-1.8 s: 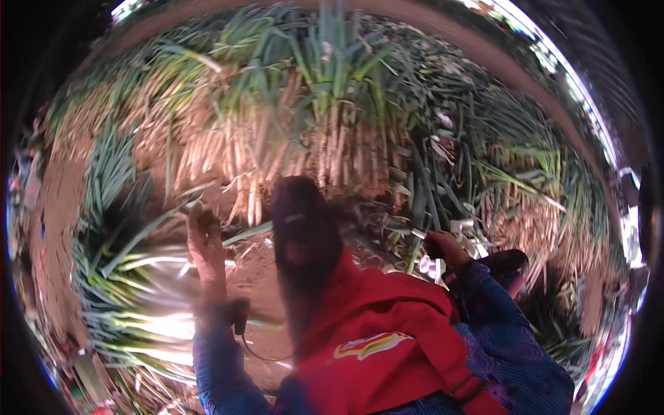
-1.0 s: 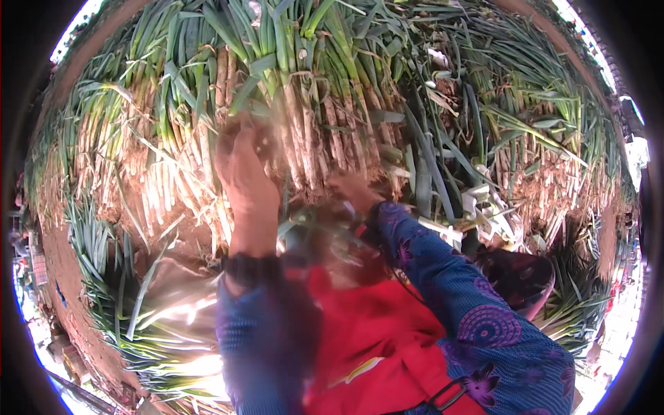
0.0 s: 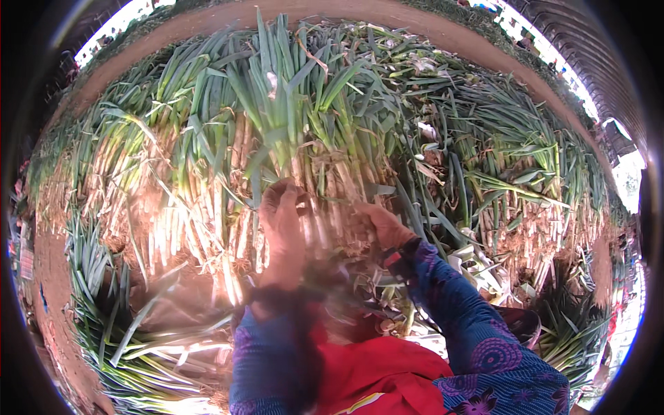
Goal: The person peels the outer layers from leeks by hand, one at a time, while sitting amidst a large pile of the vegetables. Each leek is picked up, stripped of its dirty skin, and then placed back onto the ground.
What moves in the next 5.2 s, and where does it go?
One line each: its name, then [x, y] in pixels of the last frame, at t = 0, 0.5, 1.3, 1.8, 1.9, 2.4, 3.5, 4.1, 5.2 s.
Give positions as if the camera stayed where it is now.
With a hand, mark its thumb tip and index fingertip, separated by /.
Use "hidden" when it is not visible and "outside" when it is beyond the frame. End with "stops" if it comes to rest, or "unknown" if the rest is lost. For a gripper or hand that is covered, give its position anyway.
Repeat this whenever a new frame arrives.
leek with white stalk and green leaves: [344, 174] [395, 229] [438, 229] [427, 237] [428, 237] [433, 217] [428, 245] [443, 275] [318, 209]
left hand: [289, 185]/[291, 181] [343, 192]/[343, 194] [426, 221]/[422, 215] [413, 225]/[409, 219] [412, 227]/[409, 219] [415, 236]/[413, 216] [417, 243]/[420, 222] [432, 275]/[442, 245] [275, 181]/[284, 157]
right hand: [360, 204]/[352, 213] [444, 298]/[428, 309] [451, 314]/[439, 309] [432, 261]/[425, 252] [437, 263]/[429, 251] [426, 249]/[418, 243] [421, 259]/[407, 255] [423, 271]/[399, 281] [474, 271]/[466, 267]

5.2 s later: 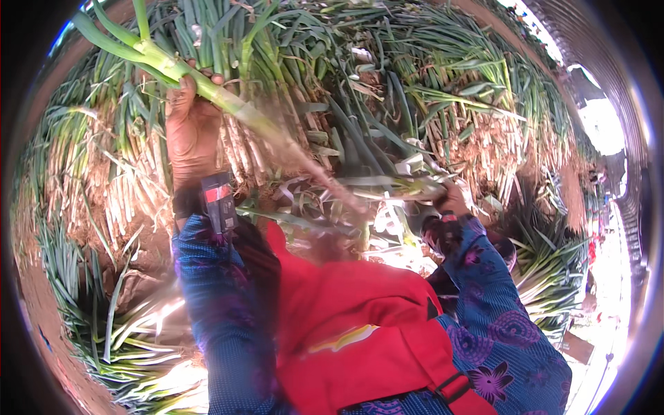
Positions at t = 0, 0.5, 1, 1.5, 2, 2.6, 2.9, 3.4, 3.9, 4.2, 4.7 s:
leek with white stalk and green leaves: [230, 104] [280, 84] [294, 102] [291, 112] [291, 117] [244, 104] [222, 112] [238, 108] [248, 109] [248, 109] [231, 130]
left hand: [182, 82]/[193, 64] [262, 81]/[261, 73] [292, 87]/[287, 77] [291, 95]/[282, 89] [294, 105]/[285, 95] [228, 81]/[211, 79] [199, 88]/[178, 96] [223, 86]/[200, 86] [236, 83]/[217, 81] [232, 83]/[220, 82] [177, 89]/[196, 95]
right hand: [435, 179]/[427, 176] [413, 171]/[417, 166] [333, 164]/[329, 154] [332, 174]/[333, 167] [310, 207]/[305, 199] [330, 222]/[331, 216] [381, 240]/[380, 236] [340, 181]/[342, 171] [323, 188]/[329, 181] [328, 185]/[329, 179] [342, 185]/[335, 190]

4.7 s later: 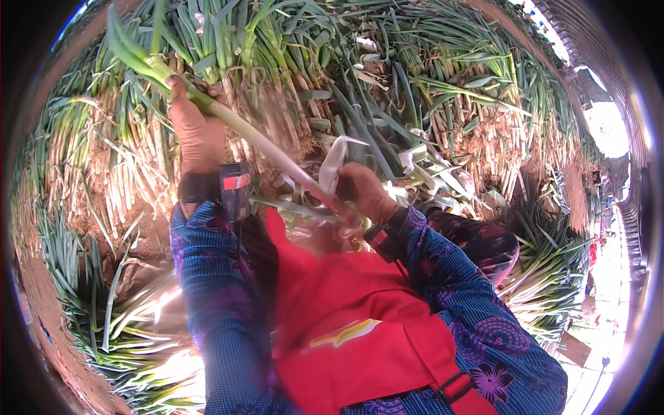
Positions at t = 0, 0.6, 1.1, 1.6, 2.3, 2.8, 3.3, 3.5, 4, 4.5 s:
leek with white stalk and green leaves: [226, 116] [203, 132] [241, 107] [277, 83] [294, 83] [291, 78] [291, 92] [296, 96] [360, 81] [363, 72]
left hand: [172, 75]/[191, 81] [147, 100]/[163, 105] [194, 91]/[214, 91] [259, 75]/[263, 72] [286, 79]/[278, 62] [282, 81]/[267, 70] [281, 94]/[270, 78] [282, 92]/[276, 89] [322, 178]/[323, 171] [350, 90]/[361, 90]
right hand: [338, 174]/[331, 178] [434, 164]/[431, 167] [382, 156]/[373, 149] [354, 166]/[336, 163] [366, 166]/[354, 155] [356, 160]/[358, 134] [355, 162]/[352, 147] [354, 169]/[337, 170] [398, 153]/[378, 150] [415, 174]/[387, 171]

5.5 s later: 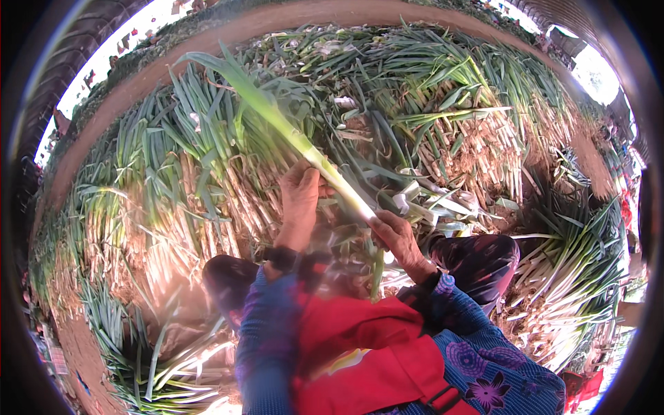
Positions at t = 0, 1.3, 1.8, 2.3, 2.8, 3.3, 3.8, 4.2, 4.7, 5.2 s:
leek with white stalk and green leaves: [309, 151] [303, 159] [315, 152] [320, 172] [318, 175] [317, 169] [311, 177] [314, 182] [323, 179] [294, 190]
left hand: [316, 165]/[327, 161] [300, 168]/[318, 160] [306, 167]/[324, 166] [322, 176]/[333, 179] [353, 247]/[355, 253] [323, 198]/[308, 180] [326, 203]/[313, 197] [326, 221]/[315, 216] [319, 245]/[324, 228] [291, 173]/[298, 174]
right hand: [377, 220]/[371, 225] [370, 237]/[355, 239] [370, 260]/[366, 250] [373, 256]/[361, 261] [363, 257]/[352, 262] [363, 232]/[351, 242] [360, 234]/[350, 246] [363, 226]/[351, 240] [354, 221]/[343, 226] [334, 218]/[325, 224]

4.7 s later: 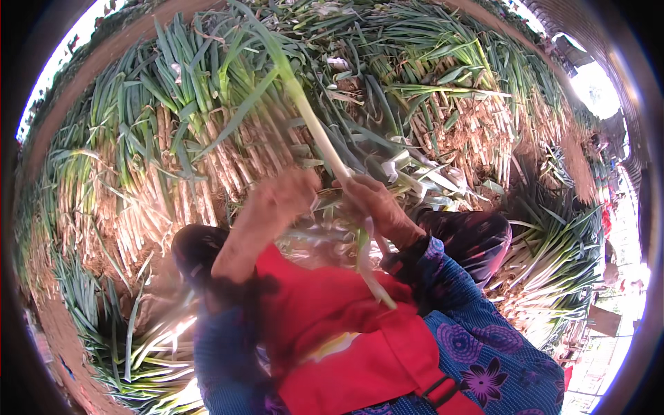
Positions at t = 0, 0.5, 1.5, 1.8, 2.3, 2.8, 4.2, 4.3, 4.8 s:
leek with white stalk and green leaves: [320, 135] [287, 144] [214, 154] [245, 143] [228, 141] [212, 145] [249, 169] [258, 172] [244, 158]
left hand: [316, 208]/[321, 189] [285, 123]/[293, 126] [163, 140]/[168, 141] [194, 126]/[200, 127] [168, 130]/[175, 132] [165, 112]/[188, 114] [233, 127]/[245, 137] [232, 129]/[246, 139] [200, 114]/[217, 122]
right hand: [352, 183]/[337, 189] [330, 178]/[318, 184] [433, 165]/[427, 164] [340, 165]/[313, 150] [398, 182]/[388, 183] [408, 215]/[409, 209] [330, 232]/[321, 232] [332, 242]/[326, 243] [374, 191]/[369, 194]

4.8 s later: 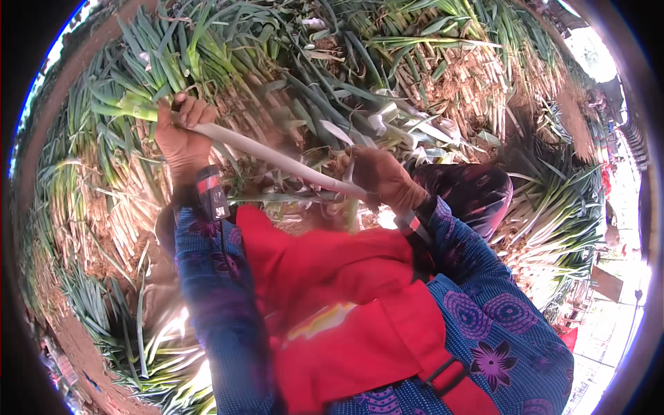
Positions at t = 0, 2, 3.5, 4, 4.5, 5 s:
leek with white stalk and green leaves: [213, 131] [243, 74] hidden hidden hidden hidden
left hand: [162, 96]/[180, 100] [208, 137]/[200, 115] [128, 276]/[126, 265] [153, 133]/[154, 129] [140, 132]/[143, 126] [151, 127]/[155, 122]
right hand: [358, 147]/[353, 150] [398, 194]/[374, 202] [321, 142]/[315, 149] [287, 162]/[285, 163] [290, 102]/[292, 100] [280, 106]/[275, 107]

